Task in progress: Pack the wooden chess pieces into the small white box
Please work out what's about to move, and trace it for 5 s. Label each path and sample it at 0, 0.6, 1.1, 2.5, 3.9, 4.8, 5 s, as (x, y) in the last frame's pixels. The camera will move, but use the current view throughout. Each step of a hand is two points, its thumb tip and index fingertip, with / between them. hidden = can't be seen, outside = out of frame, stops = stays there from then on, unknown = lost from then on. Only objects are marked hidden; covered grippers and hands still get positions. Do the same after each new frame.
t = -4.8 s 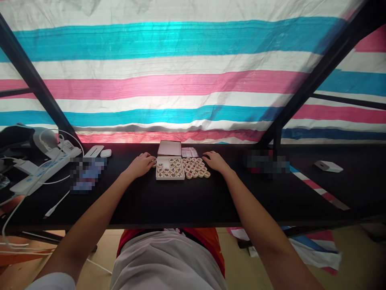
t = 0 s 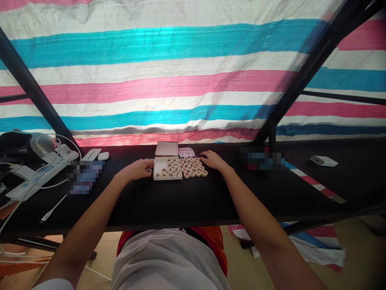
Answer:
left hand: (151, 173)/(153, 170) (148, 175)/(146, 175) (142, 170)/(139, 168) (161, 173)/(160, 175) (162, 171)/(163, 174) (157, 164)/(157, 167) (145, 162)/(142, 165)

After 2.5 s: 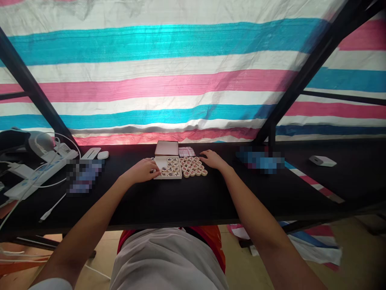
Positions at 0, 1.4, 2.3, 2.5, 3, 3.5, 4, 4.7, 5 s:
round wooden chess piece: (157, 173) hidden hidden hidden (140, 169) (144, 171) stops
left hand: (161, 172)/(159, 175) (162, 171)/(162, 173) (157, 163)/(157, 166) (145, 161)/(142, 164) (136, 170)/(139, 169) (143, 176)/(136, 172) (150, 168)/(144, 170) (167, 180)/(168, 177) (167, 179)/(166, 181)

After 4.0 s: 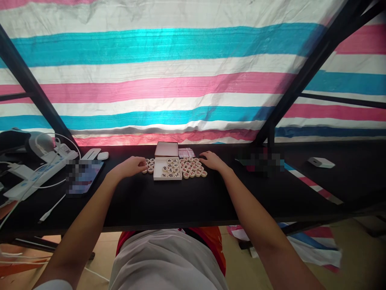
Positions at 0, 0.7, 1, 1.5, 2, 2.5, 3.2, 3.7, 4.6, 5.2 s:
round wooden chess piece: (164, 175) (163, 176) (162, 176) (156, 175) (149, 174) (149, 174) hidden hidden (149, 174) (149, 174)
round wooden chess piece: (164, 170) (164, 170) (164, 170) (164, 170) (164, 170) (164, 170) (165, 169) (162, 170) (152, 173) (144, 175)
left hand: (150, 168)/(144, 171) (167, 181)/(168, 178) (167, 180)/(165, 181) (154, 164)/(153, 167) (154, 177)/(150, 179) (152, 182)/(149, 185) (171, 178)/(174, 173) (167, 175)/(166, 172) (156, 169)/(153, 174) (145, 181)/(147, 180)

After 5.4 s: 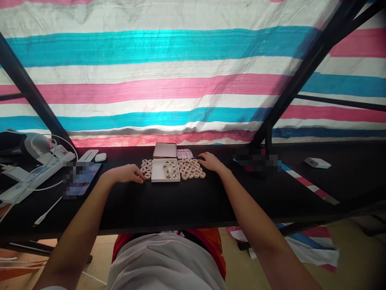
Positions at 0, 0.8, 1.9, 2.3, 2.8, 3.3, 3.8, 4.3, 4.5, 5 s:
round wooden chess piece: (165, 168) (165, 168) (165, 168) (165, 168) (165, 169) (165, 169) (164, 169) (138, 162) stops
left hand: (143, 183)/(145, 182) (146, 183)/(146, 182) (149, 185)/(142, 186) (150, 188)/(140, 187) (169, 177)/(169, 172) (172, 181)/(171, 174) (172, 181)/(173, 175) (142, 161)/(142, 161) (143, 162)/(142, 165) (145, 166)/(143, 160)
right hand: (198, 160)/(198, 157) (198, 160)/(198, 156) (199, 158)/(198, 156) (194, 154)/(191, 152) (198, 155)/(196, 153) (198, 158)/(196, 157) stops

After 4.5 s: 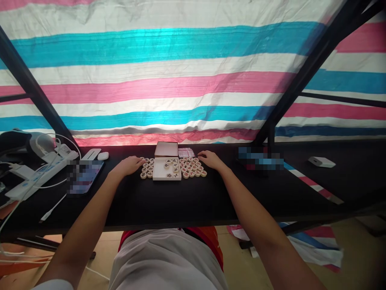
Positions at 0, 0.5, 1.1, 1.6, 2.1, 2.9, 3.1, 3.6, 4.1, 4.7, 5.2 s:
round wooden chess piece: (169, 171) (169, 171) (169, 171) (169, 171) (168, 170) (167, 169) (159, 168) (139, 166) stops
left hand: (146, 160)/(144, 164) (147, 165)/(146, 159) (147, 174)/(148, 159) (147, 179)/(148, 159) (168, 172)/(169, 165) (169, 175)/(170, 172) (160, 167)/(162, 164) (143, 167)/(139, 171) (144, 168)/(142, 170) (142, 168)/(139, 171) (165, 171)/(165, 169)

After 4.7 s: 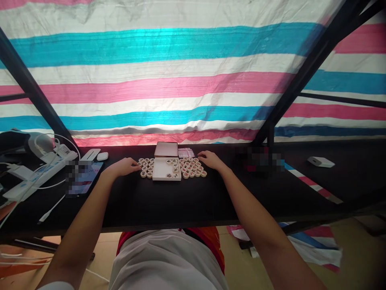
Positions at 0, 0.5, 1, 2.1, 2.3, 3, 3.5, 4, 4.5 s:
round wooden chess piece: (169, 176) (169, 176) (168, 176) (144, 163) (137, 165) (138, 167) stops
left hand: (142, 169)/(139, 171) (164, 171)/(164, 169) (169, 181)/(173, 178) (153, 163)/(150, 166) (140, 168)/(140, 167) (139, 172)/(138, 169) (158, 167)/(156, 168) (172, 176)/(171, 163) (173, 175)/(172, 167)

